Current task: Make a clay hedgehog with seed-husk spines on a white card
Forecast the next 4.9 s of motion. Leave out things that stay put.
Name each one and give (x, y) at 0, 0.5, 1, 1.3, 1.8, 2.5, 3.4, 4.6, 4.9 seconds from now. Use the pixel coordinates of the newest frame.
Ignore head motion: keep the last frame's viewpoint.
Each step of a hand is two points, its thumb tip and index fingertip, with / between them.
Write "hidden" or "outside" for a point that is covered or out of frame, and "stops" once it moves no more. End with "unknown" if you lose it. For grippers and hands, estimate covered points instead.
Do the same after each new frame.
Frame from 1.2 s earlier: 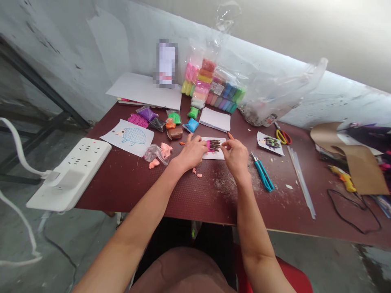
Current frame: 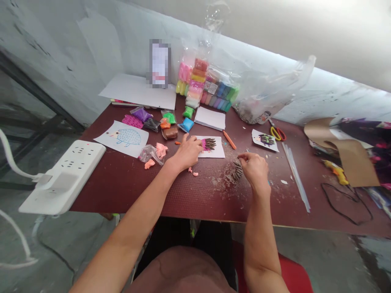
dark seed husk: (238, 157) (207, 140) (206, 140) (206, 140) hidden hidden hidden hidden hidden
dark seed husk: hidden hidden hidden hidden hidden (235, 163) (209, 141) stops
right hand: (241, 158)/(236, 157) (210, 137)/(206, 138) (209, 136)/(206, 138) (209, 137)/(206, 139) (223, 139)/(219, 140) (239, 161)/(236, 162) (211, 141)/(209, 141) (213, 140)/(210, 141) (210, 138)/(207, 141)

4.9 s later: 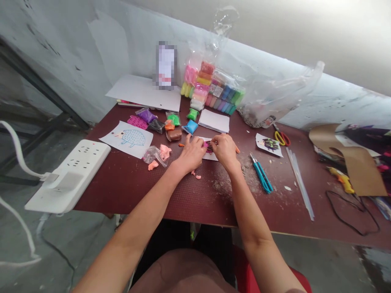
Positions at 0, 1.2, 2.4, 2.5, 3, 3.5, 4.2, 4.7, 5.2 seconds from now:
dark seed husk: hidden hidden hidden (235, 180) (240, 174) (211, 146) (209, 145) hidden hidden
right hand: (213, 142)/(210, 143) (213, 142)/(211, 144) (238, 174)/(239, 177) (236, 179)/(237, 181) (244, 175)/(240, 176) (215, 146)/(211, 145) (211, 143)/(208, 145) (216, 142)/(212, 142) (240, 159)/(236, 158)

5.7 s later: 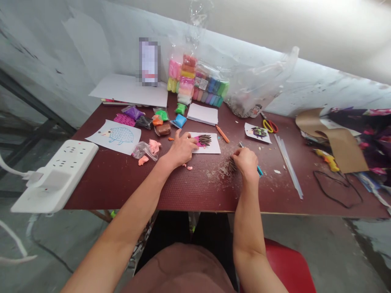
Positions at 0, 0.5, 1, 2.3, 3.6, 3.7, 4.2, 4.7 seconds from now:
dark seed husk: (233, 158) (209, 144) (203, 141) hidden hidden hidden hidden hidden
right hand: (234, 157)/(233, 157) (212, 145)/(207, 143) (206, 141)/(203, 141) (230, 148)/(227, 148) (207, 144)/(203, 144) (206, 144)/(203, 144) stops

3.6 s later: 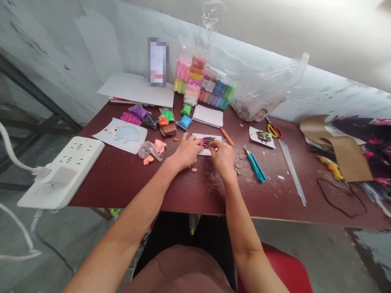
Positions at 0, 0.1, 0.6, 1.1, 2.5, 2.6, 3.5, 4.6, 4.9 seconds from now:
dark seed husk: hidden hidden hidden hidden (238, 164) (237, 158) (212, 148) (211, 146) hidden
right hand: (212, 147)/(208, 146) (211, 147)/(207, 146) (209, 146)/(207, 147) (208, 146)/(206, 147) (240, 163)/(237, 164) (240, 159)/(237, 159) (214, 148)/(212, 149) (214, 146)/(212, 147) (221, 147)/(220, 147)

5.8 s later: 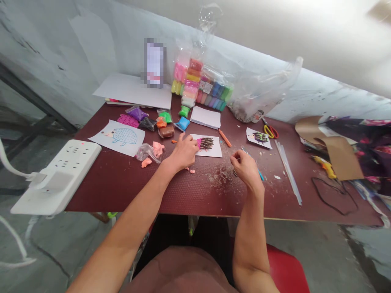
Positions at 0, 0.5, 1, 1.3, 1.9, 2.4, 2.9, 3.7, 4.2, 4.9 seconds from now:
dark seed husk: (232, 158) (205, 136) (205, 138) (204, 138) hidden hidden hidden hidden hidden hidden
dark seed husk: hidden hidden hidden hidden hidden hidden (234, 172) (202, 140) stops
right hand: (232, 158)/(229, 161) (208, 135)/(205, 135) (207, 135)/(205, 138) (206, 135)/(204, 137) (210, 134)/(208, 134) (237, 161)/(235, 161) (238, 173)/(235, 173) (205, 139)/(202, 139) (203, 139)/(202, 140) (207, 139)/(205, 139)

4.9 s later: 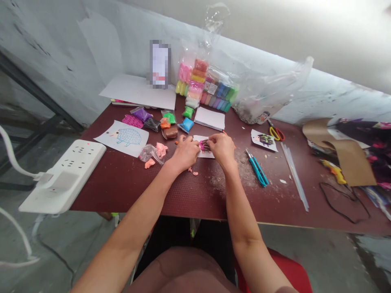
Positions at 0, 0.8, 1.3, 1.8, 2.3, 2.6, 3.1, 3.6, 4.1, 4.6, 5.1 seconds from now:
dark seed husk: hidden (243, 164) (220, 143) (206, 139) (204, 139) (203, 141) hidden hidden hidden hidden hidden
dark seed husk: hidden hidden hidden hidden hidden hidden hidden hidden (236, 180) (229, 163) (207, 142)
right hand: (210, 141)/(208, 141) (247, 163)/(243, 163) (220, 145)/(218, 141) (209, 138)/(205, 138) (207, 136)/(204, 137) (206, 136)/(204, 139) (206, 136)/(205, 138) (225, 146)/(222, 145) (237, 181)/(237, 179) (229, 163)/(229, 164) (211, 141)/(207, 141)

